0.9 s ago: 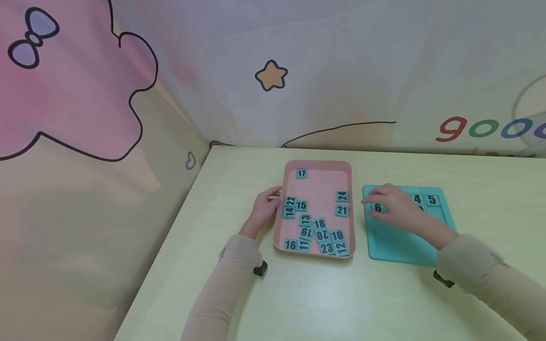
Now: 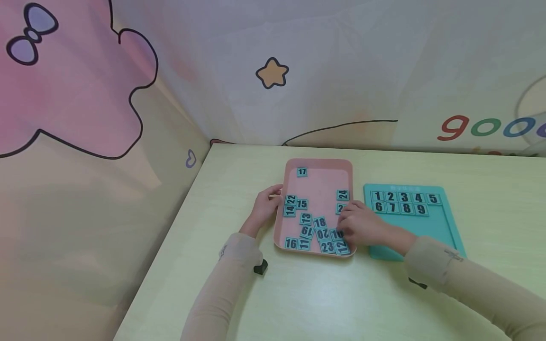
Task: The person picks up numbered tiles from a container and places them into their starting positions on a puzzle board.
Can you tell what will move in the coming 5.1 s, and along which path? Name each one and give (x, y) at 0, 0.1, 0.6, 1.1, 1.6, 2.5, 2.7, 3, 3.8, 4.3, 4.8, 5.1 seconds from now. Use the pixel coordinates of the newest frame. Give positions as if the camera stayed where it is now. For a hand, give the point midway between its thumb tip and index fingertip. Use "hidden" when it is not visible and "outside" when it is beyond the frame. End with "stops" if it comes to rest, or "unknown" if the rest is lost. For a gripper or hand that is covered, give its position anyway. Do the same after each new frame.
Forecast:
teal number 10 tile: (337, 235) (336, 233) (335, 230) (346, 214) (394, 203) (439, 210) stops
right hand: (338, 230) (338, 230) (334, 227) (345, 212) (392, 202) (433, 209) (431, 209) (429, 210) (391, 197) (344, 206) (314, 224) (305, 234)

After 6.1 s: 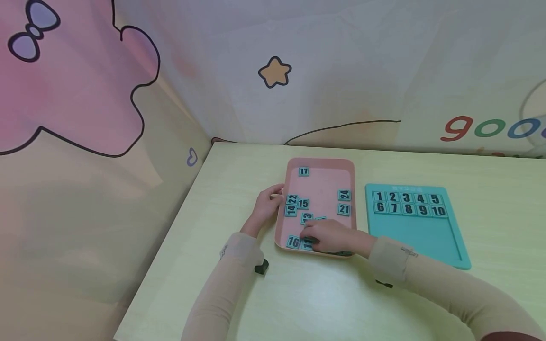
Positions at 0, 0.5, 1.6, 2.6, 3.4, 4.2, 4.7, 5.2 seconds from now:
teal number 11 tile: (308, 243) (312, 244) (359, 205) (383, 219) stops
teal number 12 tile: (344, 247) (344, 247) (344, 247) (344, 247) (344, 247) (344, 244) (339, 240) (335, 238)
right hand: (306, 238) (311, 240) (357, 207) (378, 217) (361, 212) (337, 241) (332, 237) (330, 236)

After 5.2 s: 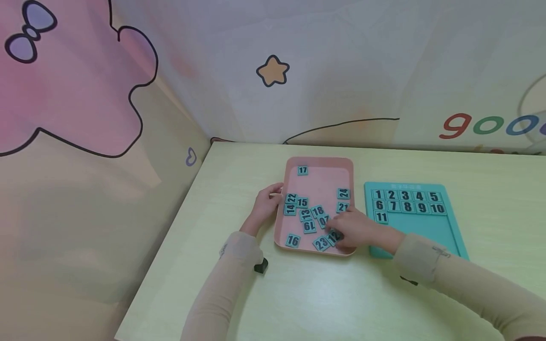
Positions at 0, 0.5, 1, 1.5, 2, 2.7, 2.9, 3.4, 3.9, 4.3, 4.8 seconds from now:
teal number 12 tile: (334, 237) (334, 230) (366, 212) (396, 216) stops
right hand: (329, 235) (333, 227) (363, 210) (390, 213) (391, 217) (385, 214) (378, 211) (348, 208) (321, 204) (306, 197) (296, 200)

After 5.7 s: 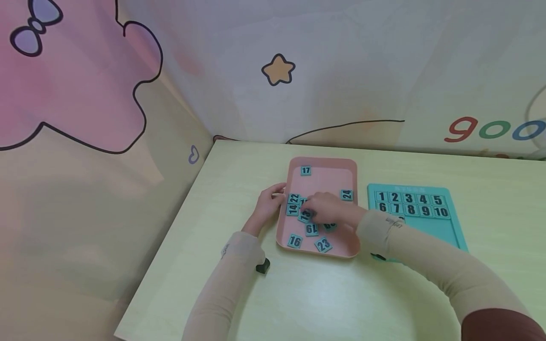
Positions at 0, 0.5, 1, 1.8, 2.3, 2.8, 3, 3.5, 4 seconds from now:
teal number 13 tile: (306, 216) (304, 220) (320, 211) (392, 203) (414, 217) (415, 221) stops
right hand: (305, 213) (306, 214) (322, 208) (389, 202) (409, 214) (409, 219) (409, 220) (399, 211) (357, 196)

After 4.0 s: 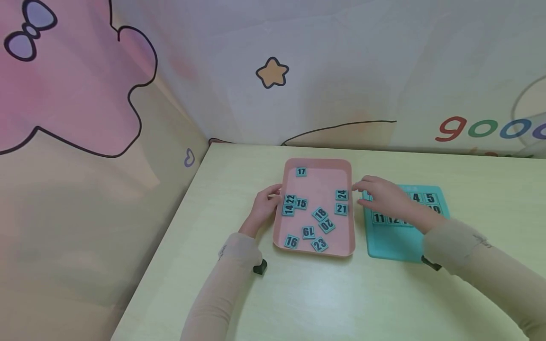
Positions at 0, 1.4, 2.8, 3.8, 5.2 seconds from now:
teal number 14 tile: (288, 210) (289, 210) (304, 219) (405, 209) (422, 220)
right hand: (351, 195) (291, 205) (306, 220) (398, 207) (414, 218)

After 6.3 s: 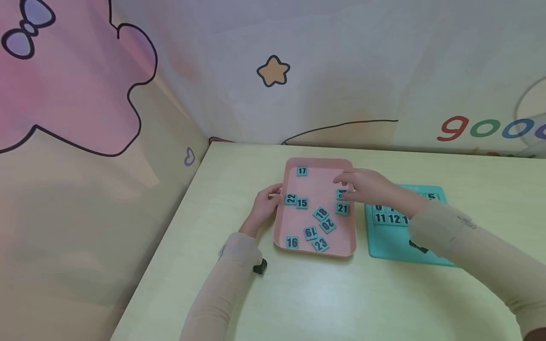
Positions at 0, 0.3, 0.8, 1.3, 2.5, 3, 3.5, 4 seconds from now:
teal number 15 tile: (302, 203) (302, 203) (302, 203) (303, 203) (356, 195) (398, 202) (430, 213) (440, 221)
right hand: (336, 189) (313, 186) (300, 192) (301, 202) (353, 194) (392, 201) (420, 211) (430, 219)

